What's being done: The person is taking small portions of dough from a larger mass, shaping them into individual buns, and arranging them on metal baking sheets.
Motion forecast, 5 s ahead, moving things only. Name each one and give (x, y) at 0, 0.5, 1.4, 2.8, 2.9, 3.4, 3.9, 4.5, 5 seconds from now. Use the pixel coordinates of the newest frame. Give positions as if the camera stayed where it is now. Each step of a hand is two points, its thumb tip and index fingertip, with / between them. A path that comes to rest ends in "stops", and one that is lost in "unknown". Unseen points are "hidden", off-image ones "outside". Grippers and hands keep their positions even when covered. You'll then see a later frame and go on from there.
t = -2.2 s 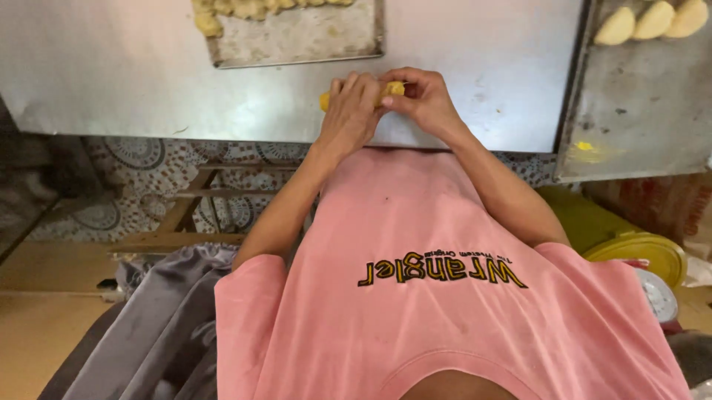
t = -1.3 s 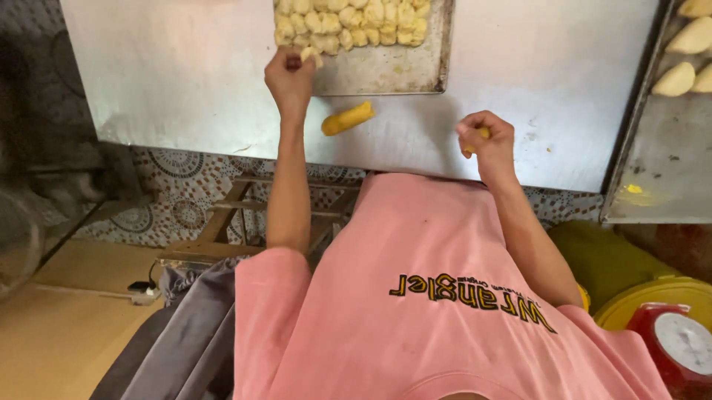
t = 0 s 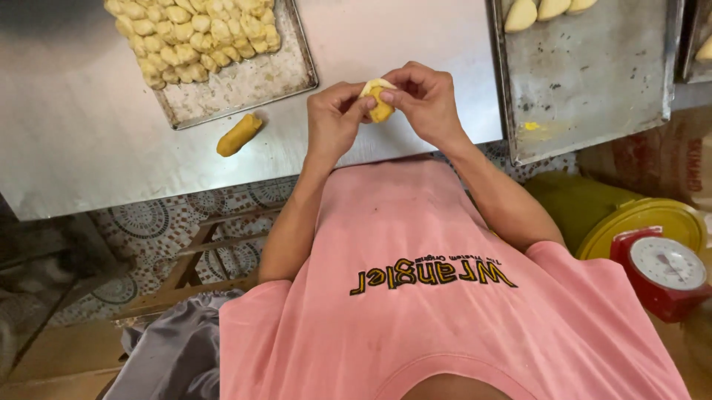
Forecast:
yellow filling log: (239, 134) (239, 134) (239, 134) (239, 134) (239, 134) (240, 132) (248, 145) (365, 123) (291, 129)
pale dough piece: (377, 93) (394, 80) (455, 115) (404, 97) (405, 106) (404, 109) (572, 42) outside outside
small yellow filling piece: (380, 107) (391, 83) hidden hidden hidden hidden hidden hidden hidden
left hand: (374, 96)/(376, 89) (376, 83)/(377, 59) (461, 116)/(486, 58) (356, 135)/(346, 106) (339, 142)/(333, 120) (231, 146)/(224, 133) (254, 126)/(251, 133) (381, 123)/(366, 108) (284, 130)/(269, 118)
right hand: (380, 92)/(383, 85) (386, 85)/(395, 62) (441, 127)/(452, 128) (407, 83)/(394, 75) (420, 101)/(417, 98) (399, 69)/(413, 41) (560, 55)/(571, 35) (464, 69)/(464, 34) (293, 120)/(293, 105)

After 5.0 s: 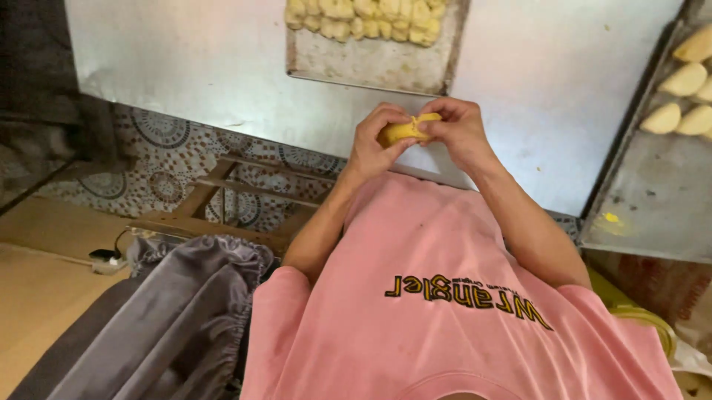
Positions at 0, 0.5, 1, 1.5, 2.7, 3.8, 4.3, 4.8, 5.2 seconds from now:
yellow filling log: (405, 131) (351, 113) stops
pale dough piece: hidden (324, 0) (417, 59) (557, 171) (541, 175) (529, 157) (570, 200) (535, 149) (529, 148)
small yellow filling piece: (429, 120) (482, 158) (508, 162) hidden (541, 188) (527, 165) hidden hidden hidden
left hand: (417, 138)/(410, 121) (321, 9)/outside (403, 57)/(400, 42) (553, 181)/(552, 152) (539, 206)/(541, 174) (534, 129)/(554, 118) (602, 224)/(648, 162) (540, 186)/(532, 142) (498, 166)/(476, 117)
right hand: (416, 126)/(422, 112) (476, 152)/(494, 154) (482, 157)/(490, 148) (562, 175)/(565, 178) (535, 201)/(542, 169) (512, 186)/(544, 151) (573, 204)/(595, 201) (517, 175)/(550, 142) (523, 124)/(540, 94)

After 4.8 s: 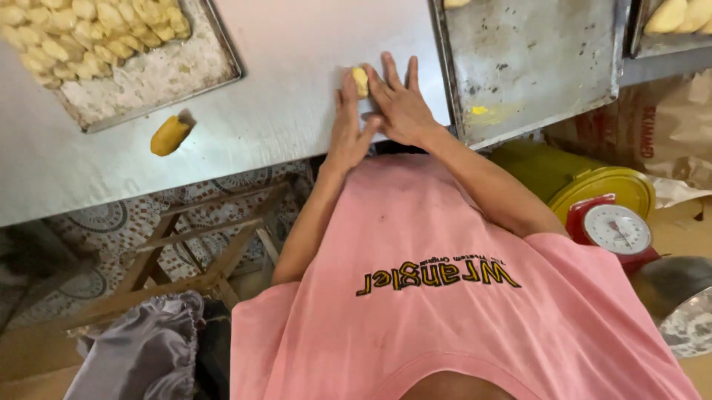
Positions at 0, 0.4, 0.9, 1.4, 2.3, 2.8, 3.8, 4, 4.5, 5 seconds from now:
yellow filling log: (170, 134) (170, 134) (170, 134) (170, 134) (300, 43) (321, 94) (280, 86) (254, 91) (185, 102) (185, 102)
pale dough piece: (359, 81) (355, 83) (351, 85) (340, 102) outside outside outside stops
small yellow filling piece: hidden hidden hidden hidden hidden hidden hidden hidden (277, 85) (282, 122)
left hand: (378, 117)/(349, 76) (311, 123)/(263, 84) (258, 152)/(230, 117) (149, 156)/(133, 140) (296, 4)/outside (328, 100)/(316, 80) (288, 96)/(272, 76) (256, 102)/(240, 83) (158, 85)/(143, 68) (76, 4)/outside
right hand: (366, 114)/(365, 67) (303, 70)/(316, 27) (327, 45)/(326, 26) (340, 76)/(357, 64) outside unknown

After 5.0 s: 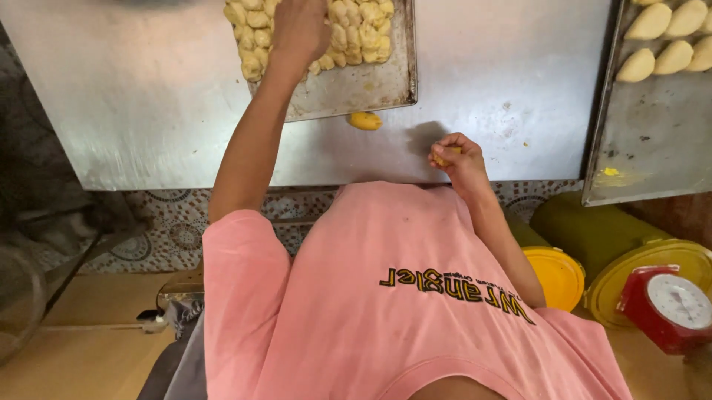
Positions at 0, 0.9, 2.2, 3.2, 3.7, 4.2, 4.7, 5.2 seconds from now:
pale dough piece: (251, 69) (249, 68) (502, 168) (488, 148) (523, 147) (546, 163) (518, 123) (510, 133)
small yellow filling piece: (447, 154) (461, 174) (542, 167) (490, 163) (527, 155) hidden hidden hidden
left hand: (303, 23)/(313, 18) (250, 68)/(247, 59) (519, 175)/(515, 169) (489, 153)/(488, 144) (507, 156)/(507, 124) (579, 154)/(581, 138) (538, 140)/(522, 99) (487, 154)/(463, 113)
right hand: (436, 149)/(443, 148) (454, 160)/(455, 161) (513, 178)/(514, 161) (484, 154)/(491, 140) (520, 158)/(539, 133) (558, 177)/(566, 157) (549, 157)/(573, 116) (503, 129)/(512, 93)

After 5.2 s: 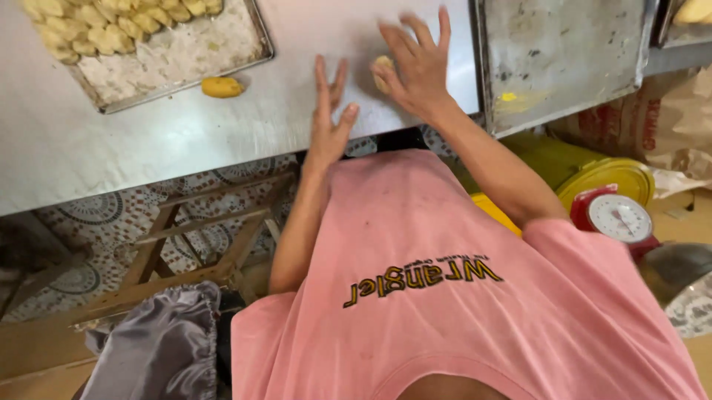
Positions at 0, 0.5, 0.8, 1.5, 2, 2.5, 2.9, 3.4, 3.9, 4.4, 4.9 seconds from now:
yellow filling log: (222, 87) (222, 87) (222, 87) (228, 87) (308, 117) (276, 106) (201, 102) stops
pale dough piece: (383, 73) (376, 67) (381, 76) (425, 84) (501, 14) (508, 9) stops
pale dough piece: hidden hidden hidden hidden hidden hidden hidden hidden hidden (95, 14) (233, 62)
small yellow filling piece: hidden hidden hidden hidden hidden hidden (269, 70) (289, 87) (332, 108) (312, 100) (284, 66)
left hand: (355, 101)/(318, 58) (333, 122)/(327, 75) (362, 118)/(375, 98) (240, 96)/(221, 70) (323, 125)/(308, 104) (266, 110)/(254, 97) (150, 86)/(138, 68) outside (106, 9)/outside (90, 15)/(84, 5) (227, 67)/(219, 48)
right hand: (369, 70)/(374, 26) (344, 28)/outside (401, 92)/(391, 87) (421, 96)/(433, 75) (498, 19)/outside (265, 111)/(261, 89) (262, 56)/(267, 54) (280, 68)/(287, 73) (325, 92)/(326, 95) (293, 99)/(296, 98) (248, 71)/(246, 64)

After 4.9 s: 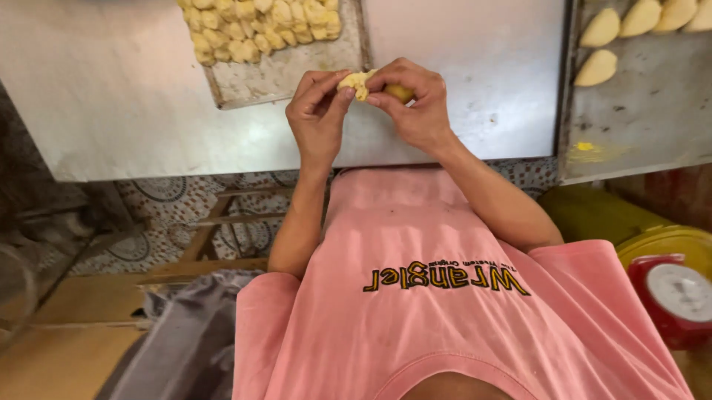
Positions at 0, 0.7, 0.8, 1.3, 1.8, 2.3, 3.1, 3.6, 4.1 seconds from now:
pale dough piece: (357, 83) (441, 120) (433, 117) (432, 124) (434, 124) (433, 136) (392, 95) (401, 115) (408, 88)
small yellow filling piece: (398, 92) (489, 119) (472, 126) (466, 119) (466, 131) (466, 143) hidden hidden (432, 105)
left hand: (352, 87)/(348, 71) (448, 123)/(431, 109) (442, 121)/(429, 116) (437, 131)/(431, 120) (437, 134)/(431, 140) (438, 140)/(440, 132) (398, 107)/(396, 103) (396, 98)/(402, 96) (407, 108)/(406, 91)
right hand: (367, 92)/(368, 86) (454, 130)/(456, 111) (439, 141)/(442, 110) (434, 123)/(442, 119) (461, 149)/(459, 129) (443, 135)/(444, 138) (413, 157)/(379, 131) (493, 79)/(492, 27) (429, 122)/(427, 81)

